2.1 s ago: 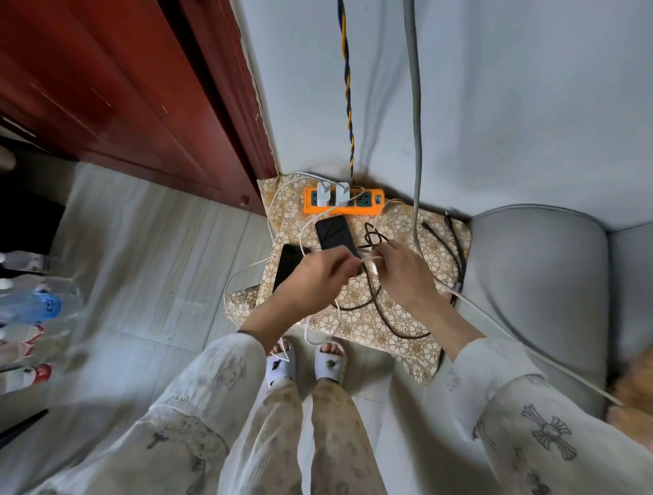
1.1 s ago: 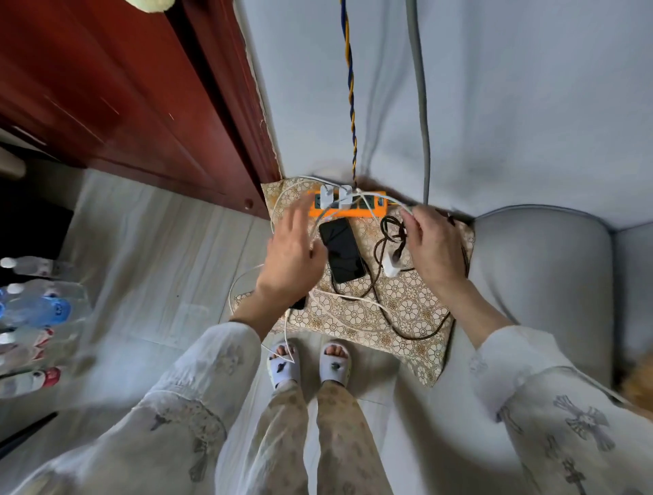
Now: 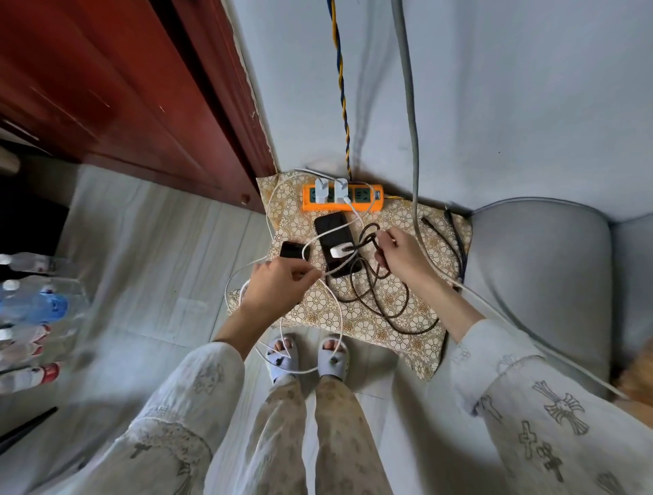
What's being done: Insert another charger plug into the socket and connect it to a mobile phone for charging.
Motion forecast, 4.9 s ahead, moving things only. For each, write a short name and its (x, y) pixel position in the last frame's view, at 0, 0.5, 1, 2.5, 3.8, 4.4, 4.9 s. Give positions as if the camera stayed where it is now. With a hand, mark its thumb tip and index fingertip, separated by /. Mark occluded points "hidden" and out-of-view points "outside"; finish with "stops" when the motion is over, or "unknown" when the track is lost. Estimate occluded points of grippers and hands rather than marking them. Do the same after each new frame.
black smartphone: (337, 242) (337, 242) (337, 242) (337, 242) (342, 229) (379, 236) (371, 260)
white charging cable: (332, 296) (340, 296) (344, 296) (327, 261) (343, 342) (363, 354) (349, 355)
small white charger plug: (341, 250) (331, 257) (319, 255) (405, 233) stops
black charging cable: (373, 274) (367, 273) (358, 270) (390, 252) stops
left hand: (321, 269)/(320, 275) (329, 280)/(331, 282) (332, 277)/(335, 276) (245, 258)/(245, 284) (256, 272)/(267, 269) (259, 263)/(271, 257) (267, 263)/(280, 261)
right hand: (377, 231)/(373, 246) (373, 232)/(369, 245) (351, 233)/(349, 252) (348, 251)/(344, 255) (332, 242)/(365, 228) (361, 247)/(398, 235) (378, 264)/(373, 264)

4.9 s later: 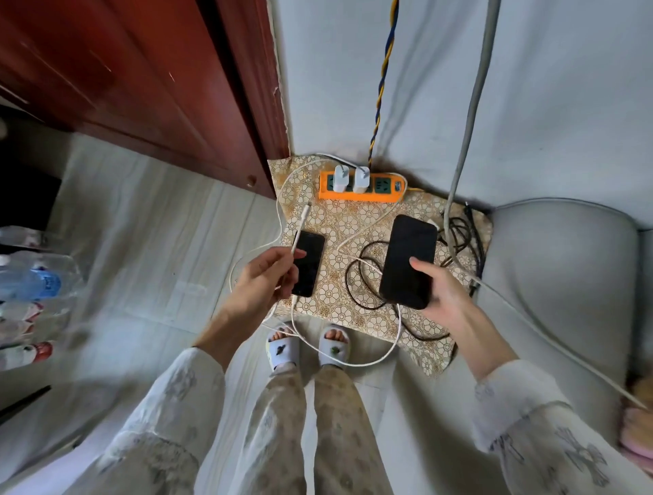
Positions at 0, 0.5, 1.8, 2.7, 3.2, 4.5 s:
black smartphone: (409, 261) (369, 255) (335, 241) (358, 220) (351, 224) (345, 244)
white charging cable: (377, 360) (377, 364) (364, 363) (371, 362) (374, 362) (381, 353)
left hand: (291, 257)/(306, 256) (300, 250)/(306, 243) (298, 248)/(298, 266) (288, 243)/(308, 266) (288, 245)/(294, 275) (291, 269)/(300, 289)
right hand: (404, 262)/(397, 261) (368, 262)/(369, 250) (353, 236)/(349, 238) (381, 207)/(370, 210) (375, 208)/(365, 210) (360, 233)/(356, 234)

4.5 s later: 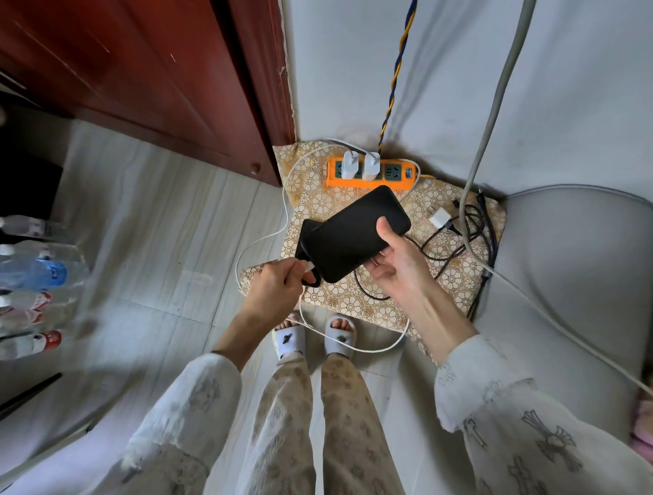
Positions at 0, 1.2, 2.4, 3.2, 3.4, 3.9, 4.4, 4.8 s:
black smartphone: (356, 234) (347, 268) (354, 270) (355, 275) (358, 275) (353, 262) stops
white charging cable: (393, 346) (392, 242) (373, 295) (389, 281) (391, 281) (377, 295) (386, 275) (387, 280)
left hand: (300, 260)/(310, 281) (327, 298)/(326, 292) (345, 286)/(342, 267) (352, 315)/(364, 280) (347, 311)/(365, 281) (359, 296)/(361, 262) (342, 291)/(354, 263) (339, 297)/(349, 267)
right hand: (372, 222)/(367, 223) (386, 271)/(385, 251) (370, 320)/(370, 327) (389, 289)/(388, 298) (390, 293)/(387, 303) (379, 315)/(376, 325) (373, 271)/(387, 282) (386, 285)/(389, 287)

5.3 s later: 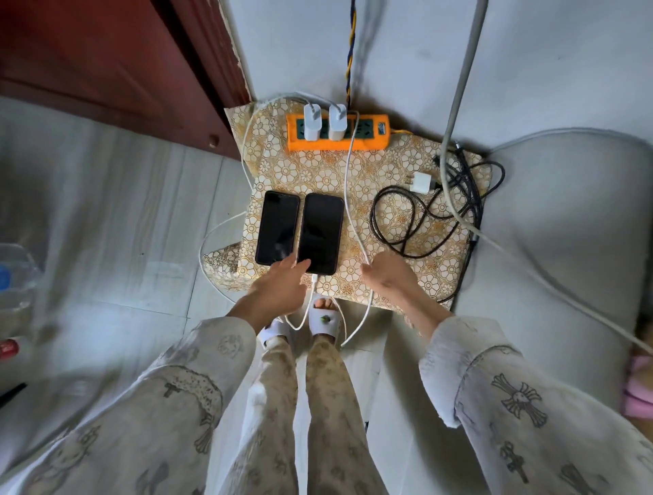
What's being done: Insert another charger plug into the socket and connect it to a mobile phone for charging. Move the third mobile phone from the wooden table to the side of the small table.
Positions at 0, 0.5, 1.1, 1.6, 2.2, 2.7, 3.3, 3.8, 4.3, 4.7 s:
white charging cable: (364, 255) (376, 249) stops
left hand: (301, 280)/(307, 253) outside unknown
right hand: (365, 265)/(373, 278) outside unknown

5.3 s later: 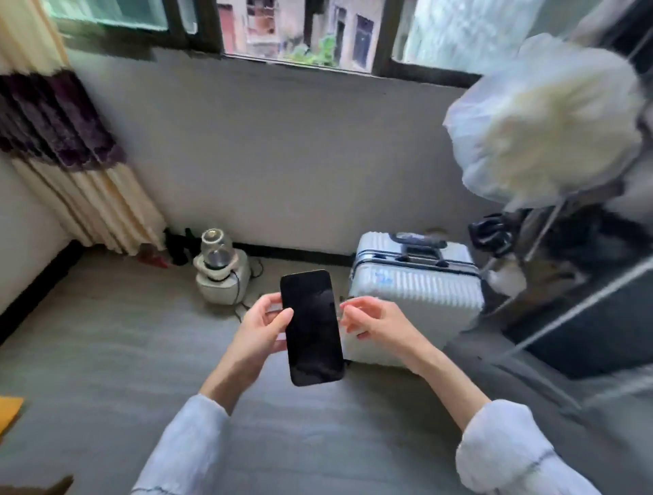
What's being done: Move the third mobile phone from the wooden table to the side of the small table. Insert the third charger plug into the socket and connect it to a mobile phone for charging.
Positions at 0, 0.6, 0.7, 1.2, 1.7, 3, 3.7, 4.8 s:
black smartphone: (311, 327) outside outside outside outside outside outside outside
left hand: (289, 311)/(295, 298) (648, 308)/outside outside outside outside outside outside outside
right hand: (344, 308)/(337, 310) outside outside outside outside outside outside outside

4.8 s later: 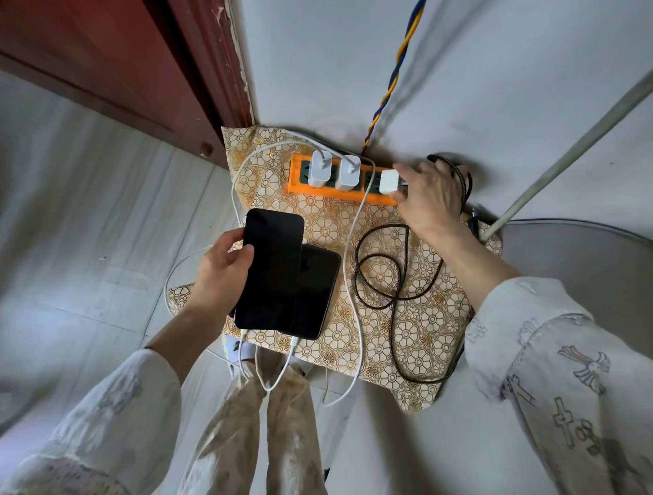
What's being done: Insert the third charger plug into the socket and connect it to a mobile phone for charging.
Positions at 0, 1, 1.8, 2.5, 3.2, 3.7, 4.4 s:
black smartphone: (269, 270) (257, 274) (251, 275) (256, 260) (250, 280) (273, 317) (293, 338)
small white charger plug: (389, 182) (417, 188) (376, 181) stops
black charging cable: (403, 267) (415, 266) (406, 261) (406, 255) (433, 232) (399, 267) (397, 273)
left hand: (246, 242)/(255, 226) (234, 247)/(245, 232) (228, 249)/(236, 234) (233, 235)/(242, 220) (225, 253)/(235, 237) (254, 290)/(264, 275) (277, 312)/(289, 298)
right hand: (394, 189)/(401, 160) (423, 192)/(436, 180) (389, 177)/(390, 169) (379, 179)/(379, 172) (370, 217)/(373, 198) (386, 297)/(402, 282) (386, 326)/(386, 329)

